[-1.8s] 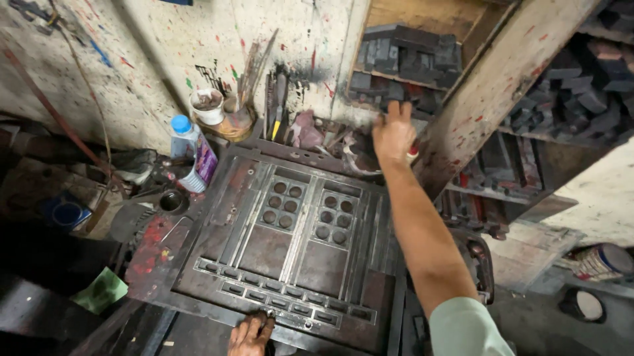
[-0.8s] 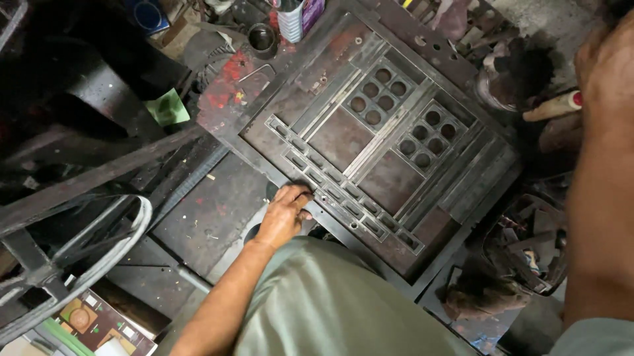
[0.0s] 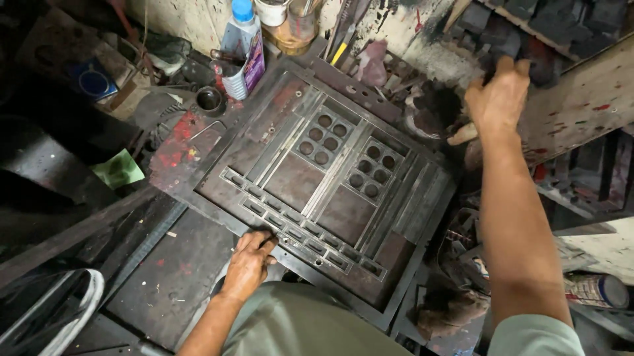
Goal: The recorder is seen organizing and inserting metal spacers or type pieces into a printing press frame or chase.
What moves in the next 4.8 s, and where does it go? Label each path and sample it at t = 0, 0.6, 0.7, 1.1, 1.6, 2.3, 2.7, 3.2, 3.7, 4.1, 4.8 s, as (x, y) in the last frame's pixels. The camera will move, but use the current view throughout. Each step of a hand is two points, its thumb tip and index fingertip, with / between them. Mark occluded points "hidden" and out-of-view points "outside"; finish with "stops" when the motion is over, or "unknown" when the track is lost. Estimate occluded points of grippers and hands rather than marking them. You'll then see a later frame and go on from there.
flat metal wrench: hidden (466, 127) (396, 188) (296, 234) (295, 225) (313, 253) (311, 250) (311, 252) (326, 255) (315, 254) (321, 254)
left hand: (269, 259)/(277, 239) (271, 246)/(276, 228) (273, 246)/(278, 227) (272, 242)/(279, 223) (267, 241)/(275, 224) (271, 228)/(273, 222) (277, 229)/(273, 225) (272, 227)/(271, 222) (279, 235)/(280, 222) stops
right hand: (482, 81)/(499, 69) (457, 135)/(457, 134) (392, 185)/(397, 179) (295, 243)/(297, 235) (293, 246)/(292, 242) (307, 247)/(315, 252) (306, 247)/(313, 250) (308, 250)/(313, 256) (314, 253)/(322, 264) (307, 249)/(320, 257) (308, 255)/(322, 260)

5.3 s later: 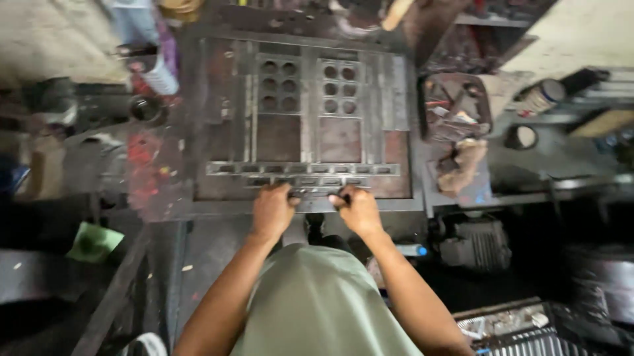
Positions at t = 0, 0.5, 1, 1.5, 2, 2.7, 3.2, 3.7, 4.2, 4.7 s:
flat metal wrench: (341, 197) (347, 199) (403, 204) (454, 171) (432, 164) (597, 307) outside (480, 189) (441, 166) (396, 163)
thin metal spacer strip: (432, 172) (432, 172) (432, 172) (432, 172) (432, 172) (432, 172) (432, 172) (432, 172) (409, 176) (379, 181)
left hand: (298, 201)/(291, 193) (300, 199)/(293, 190) (304, 199)/(297, 188) (307, 195)/(301, 186) (308, 192)/(302, 185) (306, 197)/(298, 193) (313, 191)/(307, 182) (312, 194)/(306, 185) (307, 199)/(300, 191) (303, 193)/(295, 183)
right hand: (332, 199)/(343, 197) (341, 202)/(347, 200) (393, 201)/(396, 201) (445, 173)/(447, 178) (429, 164)/(435, 163) (584, 301)/(589, 304) outside (470, 197)/(473, 196) (435, 180)/(441, 168) (396, 166)/(397, 154)

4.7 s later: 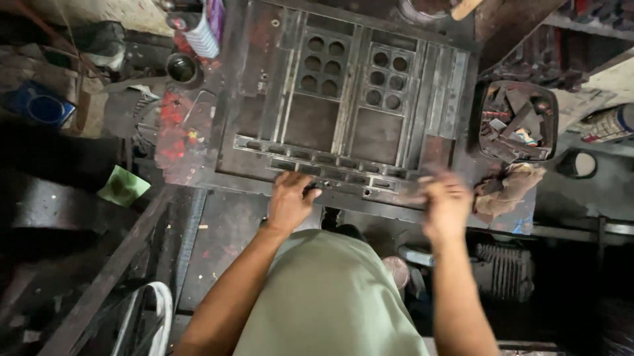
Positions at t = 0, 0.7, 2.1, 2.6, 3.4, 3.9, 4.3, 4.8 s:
flat metal wrench: (428, 181) (333, 181) (350, 186) (382, 183) (376, 192) (373, 203) (350, 190) (357, 192)
thin metal spacer strip: (404, 196) (319, 184) (326, 183) hidden hidden hidden hidden hidden
right hand: (427, 184)/(432, 171) (332, 183)/(338, 177) (339, 196)/(354, 188) (363, 188)/(377, 187) (369, 194)/(379, 194) (360, 203)/(376, 206) (340, 198)/(360, 192) (344, 196)/(362, 197)

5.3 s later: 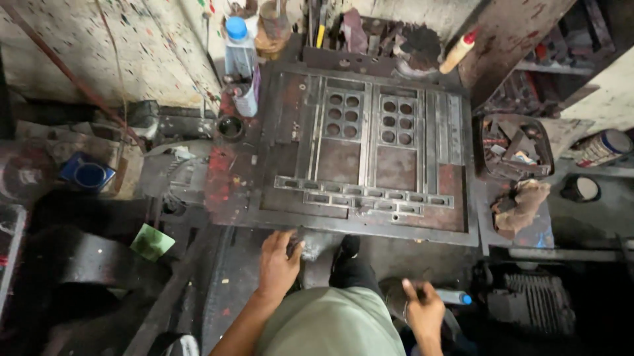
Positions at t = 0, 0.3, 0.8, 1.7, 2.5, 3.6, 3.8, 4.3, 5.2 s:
flat metal wrench: (416, 291) (437, 283) (468, 239) (360, 195) (398, 202) (385, 215) (392, 217) stops
left hand: (303, 243)/(294, 231) (292, 188)/(296, 170) (292, 154)/(305, 126) (312, 174)/(321, 157) (288, 148)/(296, 118) (290, 139)/(296, 122) (311, 136)/(301, 136) (314, 154)/(308, 154) (310, 152)/(306, 150)
right hand: (406, 282)/(410, 288) (426, 274)/(429, 278) (461, 236)/(465, 237) (360, 212)/(361, 196) (392, 203)/(399, 202) (385, 218)/(391, 215) (386, 219)/(392, 216) stops

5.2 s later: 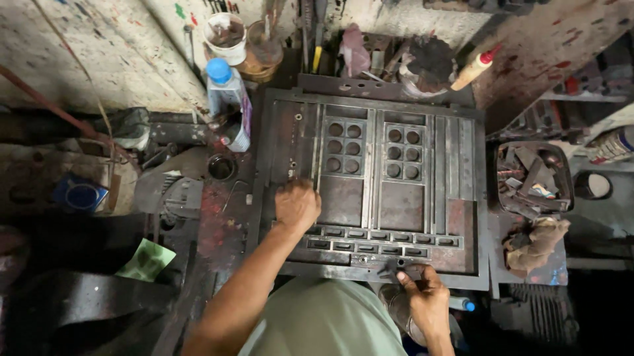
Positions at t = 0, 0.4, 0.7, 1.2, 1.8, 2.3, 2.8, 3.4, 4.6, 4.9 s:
flat metal wrench: (404, 271) (402, 256) (394, 237) (363, 214) (380, 129) (389, 102) (453, 108) (439, 119) (297, 106) (296, 105)
left hand: (313, 193)/(308, 192) (304, 194)/(303, 170) (297, 187)/(306, 168) (296, 183)/(303, 163) (298, 163)/(304, 148) (292, 162)/(304, 144) (288, 175)/(305, 149) (287, 171)/(307, 146) (299, 156)/(304, 140) (298, 157)/(303, 141)
right hand: (400, 276)/(407, 271) (397, 259)/(402, 255) (385, 238)/(394, 243) (357, 220)/(362, 216) (372, 133)/(376, 127) (397, 102)/(401, 96) (456, 113)/(460, 109) (440, 130)/(448, 117) (307, 115)/(300, 109) (304, 114)/(299, 96)

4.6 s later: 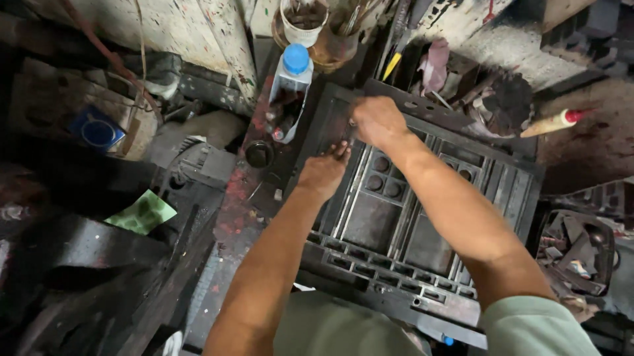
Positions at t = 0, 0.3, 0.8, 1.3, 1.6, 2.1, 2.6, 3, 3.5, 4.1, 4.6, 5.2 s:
flat metal wrench: (355, 117) (355, 116) (354, 114) (355, 111) (353, 115) (354, 119) (357, 115) (362, 109) (386, 104) (290, 226) (348, 167) (337, 164)
left hand: (337, 167)/(347, 150) (336, 168)/(345, 151) (336, 167)/(346, 151) (337, 167)/(345, 152) (335, 169)/(346, 152) (338, 169)/(346, 153) (336, 166)/(346, 150) (336, 164)/(344, 150) (325, 190)/(332, 170) (256, 204)/(252, 203) (246, 207)/(242, 207) (245, 208)/(243, 208)
right hand: (362, 130)/(357, 121) (360, 128)/(360, 106) (351, 124)/(368, 110) (354, 117)/(371, 114) (366, 128)/(364, 118) (353, 126)/(366, 109) (361, 121)/(371, 115) (344, 121)/(370, 110) (379, 115)/(385, 117) (294, 226)/(297, 218) (366, 171)/(360, 166) (348, 182)/(339, 167)

